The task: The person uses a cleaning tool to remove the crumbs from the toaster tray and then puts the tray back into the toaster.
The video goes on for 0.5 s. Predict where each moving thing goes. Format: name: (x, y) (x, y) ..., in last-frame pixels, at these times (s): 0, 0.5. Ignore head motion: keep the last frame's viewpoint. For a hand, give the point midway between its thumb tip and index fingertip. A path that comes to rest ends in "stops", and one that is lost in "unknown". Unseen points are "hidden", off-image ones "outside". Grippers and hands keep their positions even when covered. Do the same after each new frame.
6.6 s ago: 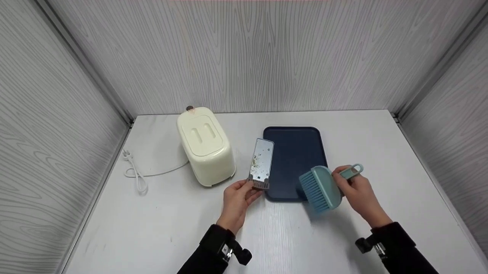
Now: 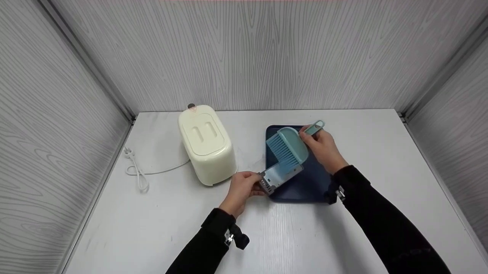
light blue hand brush: (291, 145) (302, 141)
right hand: (297, 129) (307, 125)

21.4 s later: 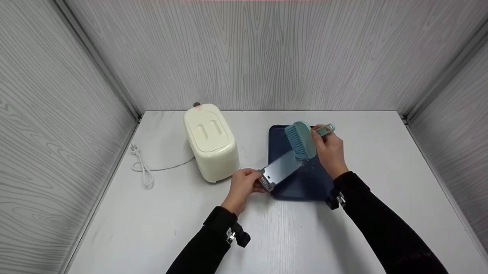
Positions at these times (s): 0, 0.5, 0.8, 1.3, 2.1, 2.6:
light blue hand brush: (304, 139) (308, 144) (309, 144) (309, 149) (310, 148) (315, 144)
right hand: (309, 127) (313, 131) (315, 131) (314, 134) (316, 133) (322, 129)

